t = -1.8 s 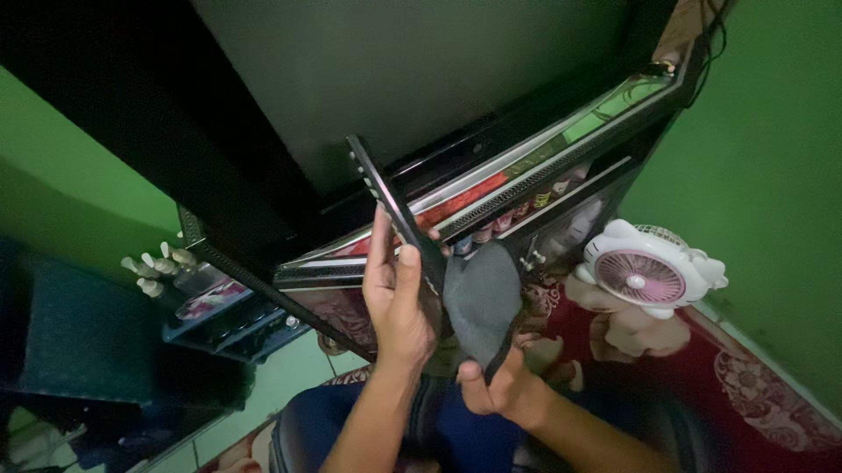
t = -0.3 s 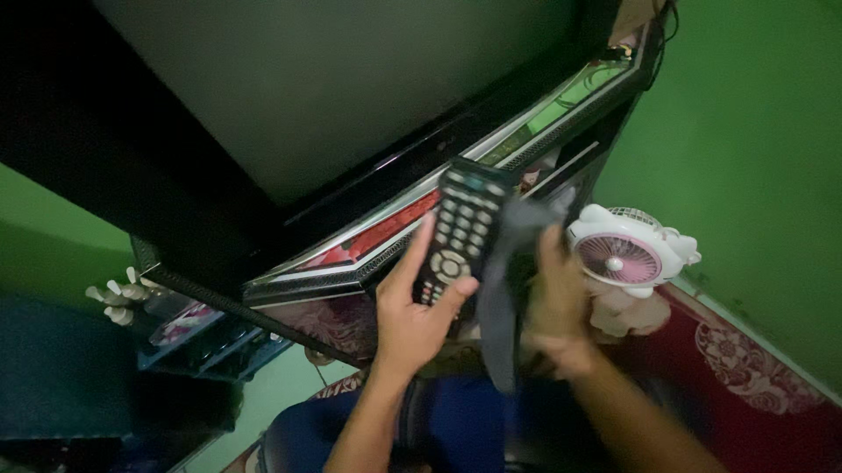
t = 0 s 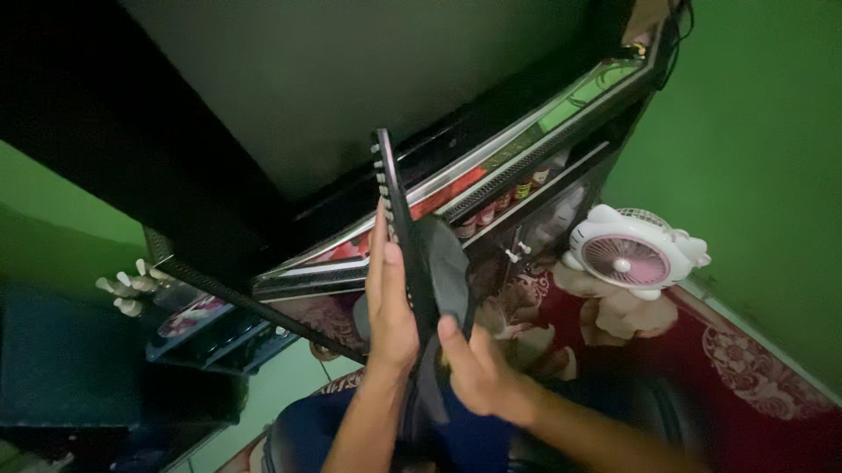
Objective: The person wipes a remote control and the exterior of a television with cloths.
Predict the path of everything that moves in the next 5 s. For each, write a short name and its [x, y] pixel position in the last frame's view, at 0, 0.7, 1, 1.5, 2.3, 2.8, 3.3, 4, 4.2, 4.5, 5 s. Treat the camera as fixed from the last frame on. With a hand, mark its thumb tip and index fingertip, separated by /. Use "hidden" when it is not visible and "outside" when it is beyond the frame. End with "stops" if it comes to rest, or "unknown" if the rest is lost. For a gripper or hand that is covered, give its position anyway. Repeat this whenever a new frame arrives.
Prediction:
long black TV remote with pale buttons: [405, 239] [514, 257] [488, 262] [389, 237] [390, 231] [395, 230] [388, 228] [382, 218] stops
gray and yellow cleaning cloth: [445, 289] [506, 229] [563, 242] [572, 231] [568, 244] [559, 248] [525, 261] [526, 271] [532, 270] [533, 266] [533, 259]
left hand: [393, 248]/[391, 203] [528, 297]/[486, 230] [494, 307]/[462, 254] [398, 263]/[357, 223] [394, 252]/[367, 226] [402, 252]/[376, 228] [394, 247]/[368, 217] [485, 250]/[501, 247] [494, 241]/[511, 249] [492, 242]/[504, 255] [490, 246]/[505, 248]
right hand: [456, 331]/[439, 295] [573, 246]/[577, 208] [642, 211]/[575, 186] [664, 212]/[599, 168] [657, 224]/[594, 189] [649, 222]/[591, 190] [605, 207]/[538, 207] [712, 27]/[691, 25] outside outside outside

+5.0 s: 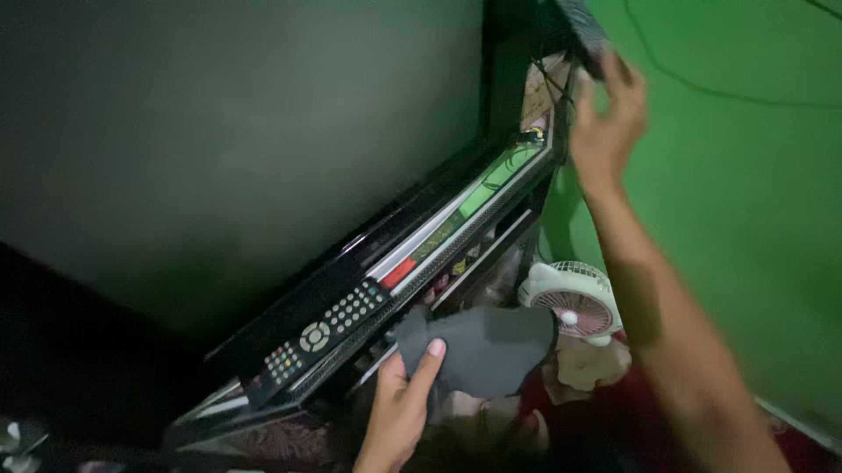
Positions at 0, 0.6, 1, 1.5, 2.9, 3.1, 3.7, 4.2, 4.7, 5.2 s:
short black remote with red power button: [583, 29] [393, 346] [392, 358] [397, 374] [429, 408] [403, 406] [414, 374] [361, 366] [375, 372] [326, 382]
gray and yellow cleaning cloth: [479, 351] [462, 320] [463, 356] [467, 350] [469, 350] [444, 359] [483, 335] [408, 387] [426, 377] [414, 398]
left hand: [436, 346]/[453, 343] [404, 337]/[417, 328] [406, 354]/[407, 342] [411, 368]/[377, 329] [422, 375]/[420, 320] [386, 367]/[392, 315] [404, 361]/[411, 334] [328, 367]/[343, 330] [350, 379]/[363, 342] [284, 379]/[296, 339]
right hand: [585, 75]/[608, 44] [445, 415]/[435, 386] [489, 317]/[489, 313] [506, 310]/[506, 283] [453, 399]/[436, 358] [426, 429]/[410, 397] [477, 370]/[456, 345] [399, 458]/[387, 428] [413, 419]/[405, 406] [411, 446]/[403, 441]

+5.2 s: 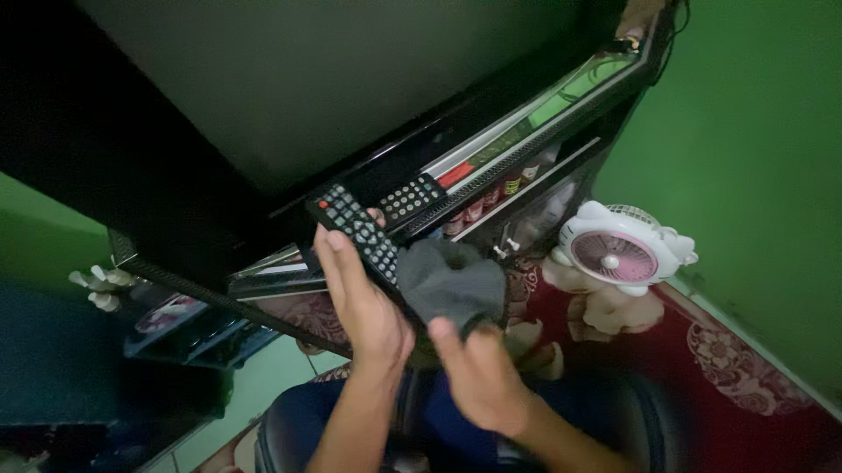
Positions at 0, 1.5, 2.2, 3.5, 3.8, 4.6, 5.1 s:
short black remote with red power button: [370, 250] [412, 256] [480, 267] [361, 252] [354, 239] [377, 241] [366, 240]
gray and yellow cleaning cloth: [450, 285] [477, 301] [547, 261] [467, 326] [464, 320] [464, 317] [459, 329]
left hand: [329, 238]/[340, 202] [385, 241]/[375, 205] [497, 306]/[478, 220] [323, 247]/[339, 206] [324, 241]/[343, 202] [357, 243]/[375, 208] [334, 235]/[319, 188]
right hand: [443, 327]/[433, 322] [449, 336]/[435, 306] [527, 289]/[513, 270] [423, 363]/[424, 329] [407, 378]/[412, 343] [418, 354]/[422, 317] [417, 373]/[417, 339]

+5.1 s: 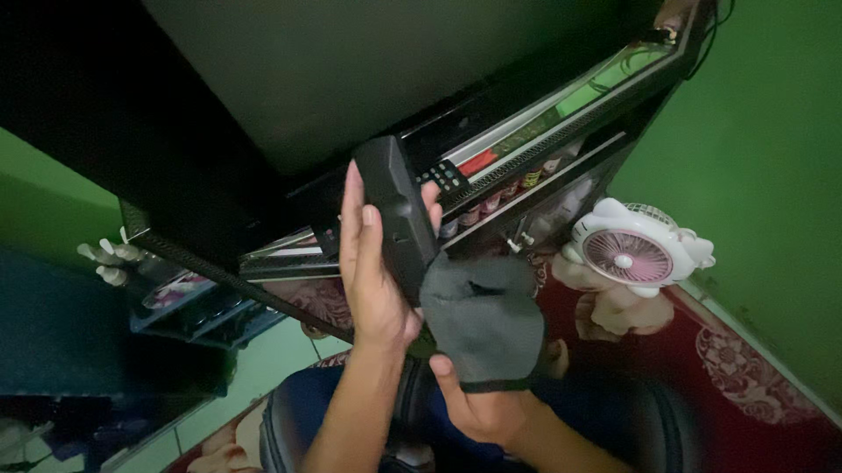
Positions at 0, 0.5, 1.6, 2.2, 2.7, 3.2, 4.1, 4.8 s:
short black remote with red power button: [399, 219] [508, 264] [489, 265] [499, 284] [494, 287] [452, 263] [452, 248] [404, 233]
gray and yellow cleaning cloth: [483, 319] [587, 290] [546, 293] [573, 272] [575, 273] [516, 305] [518, 310] [493, 312]
left hand: [369, 211]/[354, 162] [486, 261]/[485, 204] [471, 253]/[472, 201] [490, 259]/[508, 225] [508, 266]/[503, 210] [451, 237]/[417, 179] [420, 235]/[401, 174] [370, 218]/[342, 165]
right hand: [437, 360]/[440, 326] [529, 322]/[547, 287] [505, 323]/[521, 280] [539, 298]/[544, 248] [535, 298]/[532, 252] [481, 331]/[479, 293] [485, 333]/[485, 290] [454, 333]/[453, 302]

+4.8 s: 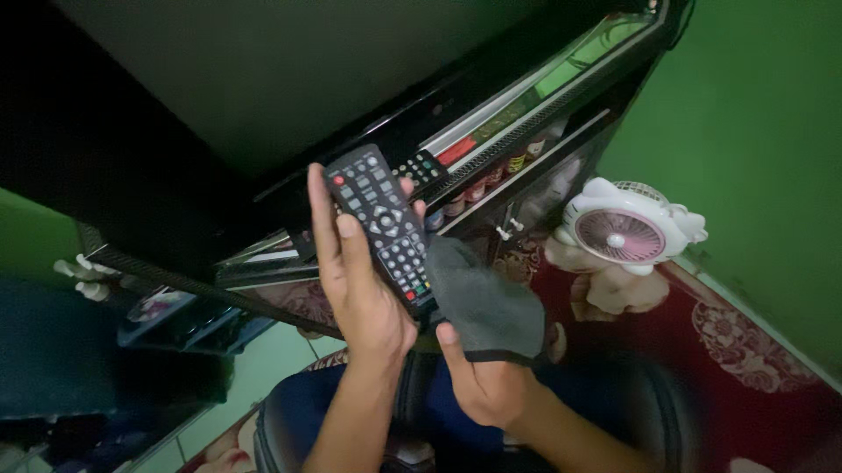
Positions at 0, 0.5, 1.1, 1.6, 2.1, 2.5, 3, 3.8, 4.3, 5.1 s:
short black remote with red power button: [384, 230] [343, 226] [356, 228] [429, 223] [382, 219] [449, 234] [408, 215] [509, 261] [459, 192] [483, 114]
gray and yellow cleaning cloth: [484, 302] [471, 315] [475, 305] [496, 278] [499, 291] [505, 269] [508, 287] [573, 233] [575, 202] [572, 192]
left hand: [345, 218]/[314, 166] [294, 230]/[259, 187] [327, 229]/[264, 195] [428, 236]/[407, 187] [385, 222]/[349, 191] [451, 246]/[430, 197] [416, 228]/[403, 192] [494, 247]/[512, 230] [469, 226]/[432, 167] [479, 141]/[473, 110]
right hand: [446, 327]/[443, 296] [425, 355]/[433, 324] [431, 328]/[430, 292] [494, 272]/[485, 266] [439, 311]/[447, 277] [502, 263]/[487, 250] [463, 304]/[465, 276] [547, 247]/[537, 235] [583, 205]/[552, 233] [586, 194]/[555, 238]

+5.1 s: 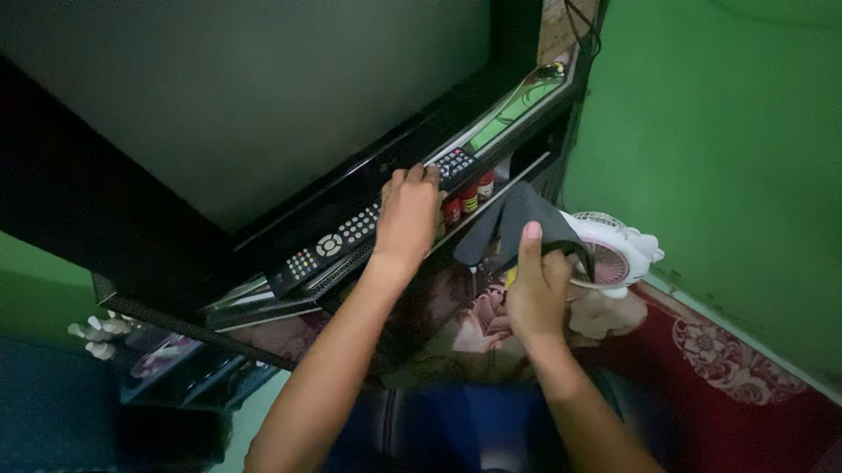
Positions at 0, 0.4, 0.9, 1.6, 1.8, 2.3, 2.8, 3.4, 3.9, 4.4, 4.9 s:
gray and yellow cleaning cloth: [522, 229] [524, 233] [510, 235] [482, 286] [490, 261] outside hidden hidden hidden hidden hidden
left hand: [441, 195]/[432, 170] [434, 193]/[428, 175] [479, 258]/[461, 220] [403, 279]/[420, 262] [396, 237]/[435, 235] outside unknown
right hand: [533, 229]/[517, 270] [533, 231]/[513, 254] [544, 224]/[507, 217] [546, 237]/[558, 225] [575, 208]/[580, 193] outside unknown

